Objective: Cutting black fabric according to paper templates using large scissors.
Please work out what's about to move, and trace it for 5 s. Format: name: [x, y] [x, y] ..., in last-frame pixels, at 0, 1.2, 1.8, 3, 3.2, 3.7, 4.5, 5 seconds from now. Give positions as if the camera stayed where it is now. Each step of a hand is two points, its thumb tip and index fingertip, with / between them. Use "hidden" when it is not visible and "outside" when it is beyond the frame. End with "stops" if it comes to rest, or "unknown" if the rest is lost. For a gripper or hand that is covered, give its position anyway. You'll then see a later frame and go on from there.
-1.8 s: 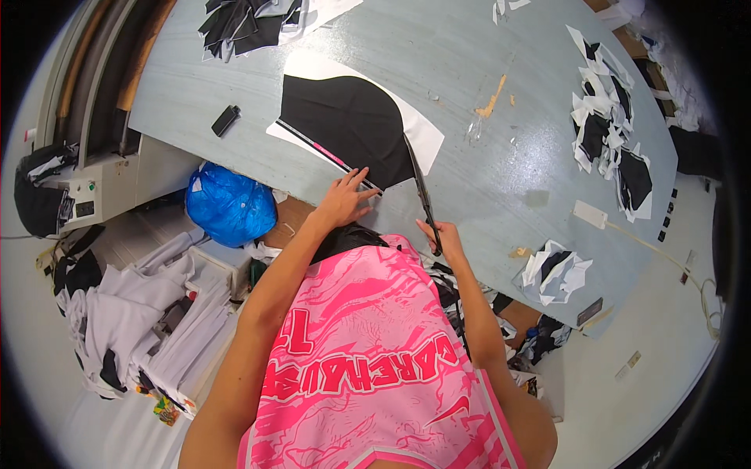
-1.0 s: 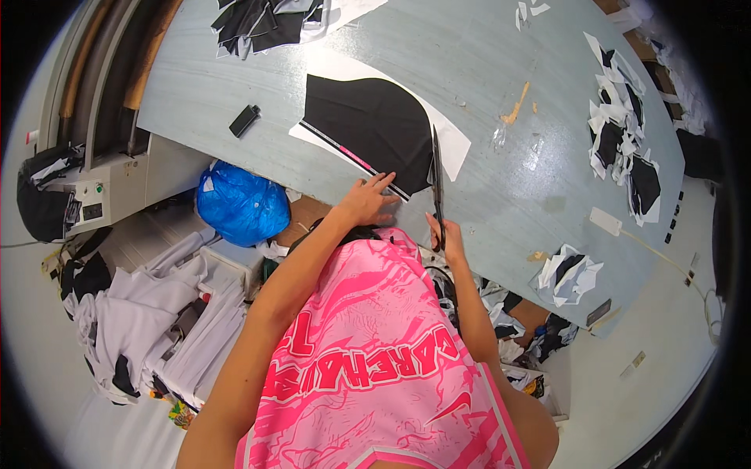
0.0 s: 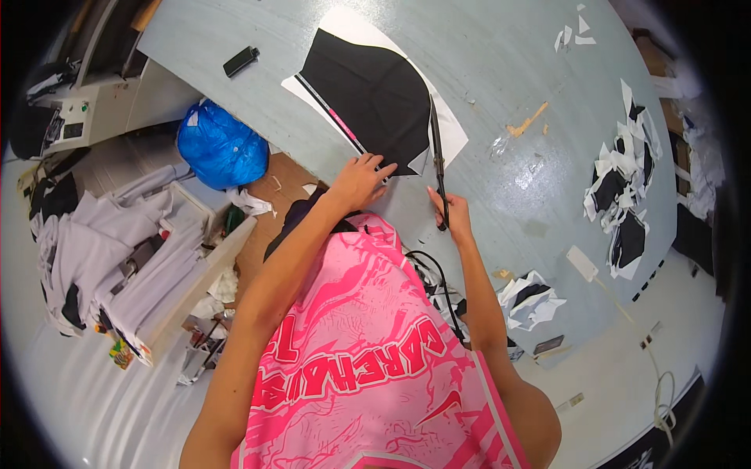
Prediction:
large black scissors: [439, 166] [454, 142] [459, 117] [446, 67] [440, 57] [456, 66] [468, 98] [439, 88]
left hand: [381, 190]/[394, 166] [418, 191]/[435, 167] [416, 193]/[432, 169] [413, 190]/[430, 174] [413, 189]/[430, 174] [401, 197]/[417, 186] [360, 142]/[342, 108] [351, 154]/[330, 107]
right hand: [429, 190]/[438, 210] [453, 166]/[467, 180] [460, 137]/[478, 151] [466, 85]/[489, 85] [460, 68]/[484, 69] [483, 84]/[503, 86] [493, 125]/[507, 129] [456, 111]/[475, 120]

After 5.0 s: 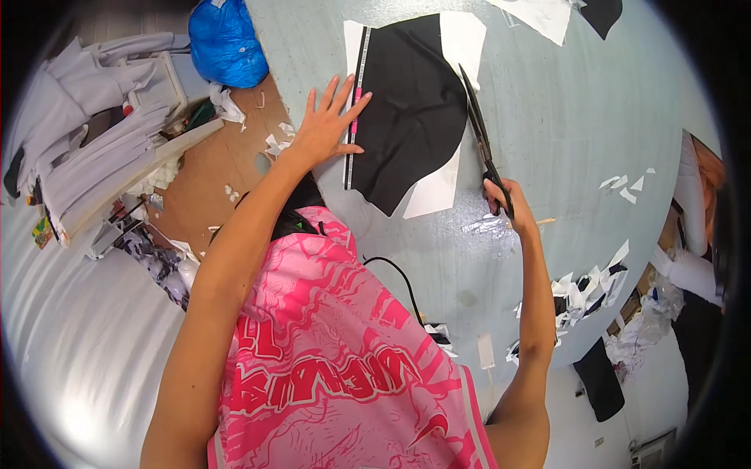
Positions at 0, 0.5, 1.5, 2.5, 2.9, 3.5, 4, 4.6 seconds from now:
large black scissors: [485, 148] [494, 147] [478, 135] [457, 112] [458, 100] [472, 60] [432, 193] [438, 217]
right hand: [484, 181]/[493, 198] [496, 179]/[510, 194] [472, 166]/[486, 187] [449, 140]/[461, 165] [451, 127]/[467, 153] [457, 98]/[478, 123] [410, 218]/[435, 216] [406, 221]/[417, 228]

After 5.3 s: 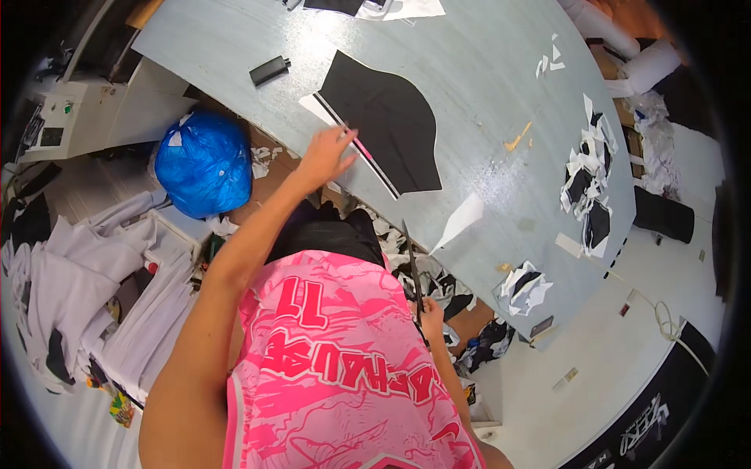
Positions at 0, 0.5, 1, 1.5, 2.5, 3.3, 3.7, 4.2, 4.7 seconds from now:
large black scissors: [415, 279] [415, 229] [416, 226] [417, 227] [418, 229] [416, 224] [413, 217] [410, 216] [407, 209]
left hand: [355, 157]/[356, 133] [390, 206]/[385, 204] [395, 196]/[396, 200] [394, 198]/[395, 200] [393, 197]/[395, 200] [393, 200]/[394, 202] [392, 200]/[394, 203] [391, 206]/[394, 208] [389, 208]/[394, 208]
right hand: [415, 300]/[418, 304] [419, 257]/[423, 265] [420, 256]/[424, 261] [428, 258]/[430, 264] [425, 256]/[434, 263] [423, 250]/[434, 257] [422, 245]/[430, 253] [418, 242]/[429, 250] [415, 236]/[426, 243]

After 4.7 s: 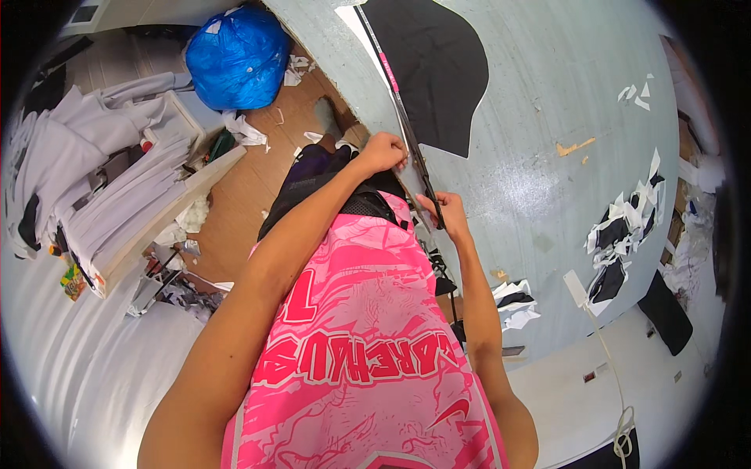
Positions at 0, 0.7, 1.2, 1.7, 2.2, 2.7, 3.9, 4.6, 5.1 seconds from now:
large black scissors: [420, 164] [415, 143] [410, 125] [405, 110] [395, 96] [389, 93] [370, 85] [384, 65] [402, 149]
black fabric panel with pink-striped hem: [432, 73] [433, 72] [434, 73] [436, 68] [433, 59] [433, 60] [415, 34] stops
left hand: [402, 155]/[406, 158] [402, 158]/[405, 161] [403, 158]/[404, 160] [404, 163]/[406, 162] [404, 164]/[409, 161] [402, 164]/[402, 164] [337, 38]/[354, 13] [336, 41]/[352, 20] [330, 48]/[336, 26]
right hand: [417, 197]/[427, 210] [412, 175]/[425, 189] [405, 154]/[414, 169] [401, 136]/[411, 153] [386, 119]/[399, 139] [376, 110]/[394, 133] [358, 109]/[368, 134] [365, 96]/[390, 118] [371, 183]/[382, 198]

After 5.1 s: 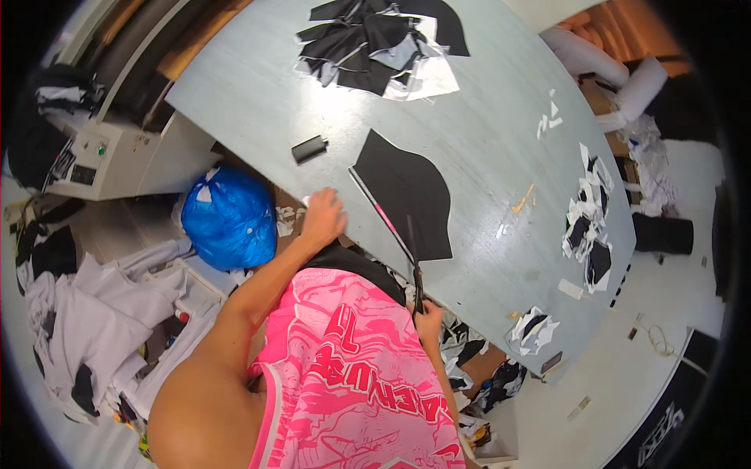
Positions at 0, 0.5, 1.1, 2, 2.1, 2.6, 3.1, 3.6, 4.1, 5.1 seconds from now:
large black scissors: [417, 272] [446, 327] [444, 352] [475, 320] [483, 317] [453, 340] [494, 242] [481, 270] [496, 226] [436, 290]
black fabric panel with pink-striped hem: [405, 193] [389, 120] [363, 45] stops
black fabric panel with gray stripe and white border: hidden hidden hidden [531, 232] [531, 232] [499, 232] [434, 227] [421, 246] [450, 186] [429, 191]
left hand: [344, 217]/[343, 198] [371, 73]/[366, 67] [539, 250]/[547, 243] [456, 240]/[472, 229] [457, 232]/[467, 218] [439, 252]/[458, 239] [393, 179]/[394, 161] [380, 199]/[371, 191] [400, 180]/[411, 150] [350, 226]/[361, 199]
right hand: [406, 303]/[416, 310] [424, 328]/[423, 341] [425, 361]/[418, 368] [453, 336]/[449, 345] [461, 328]/[455, 340] [429, 351]/[426, 360] [468, 259]/[474, 267] [460, 289]/[465, 295] [478, 247]/[482, 253] [424, 312]/[421, 325]

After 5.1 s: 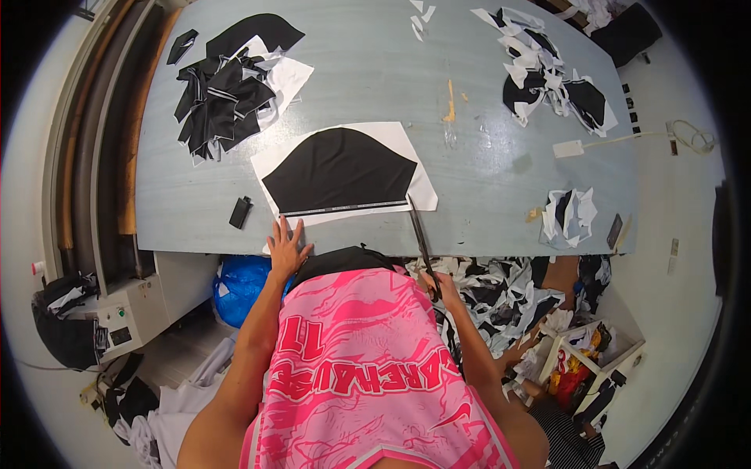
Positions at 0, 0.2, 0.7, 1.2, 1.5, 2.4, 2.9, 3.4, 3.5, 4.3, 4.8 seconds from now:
large black scissors: [422, 246] [422, 249] [422, 257] [415, 242] [412, 241] [401, 240] [394, 241] [400, 227] [402, 224] [412, 219] [438, 305]
right hand: [423, 274]/[432, 287] [421, 274]/[431, 287] [422, 284]/[425, 295] [408, 264]/[415, 277] [404, 264]/[410, 277] [390, 259]/[393, 277] [383, 256]/[381, 272] [387, 244]/[384, 262] [388, 241]/[387, 259] [401, 229]/[405, 246] [419, 317]/[418, 333]

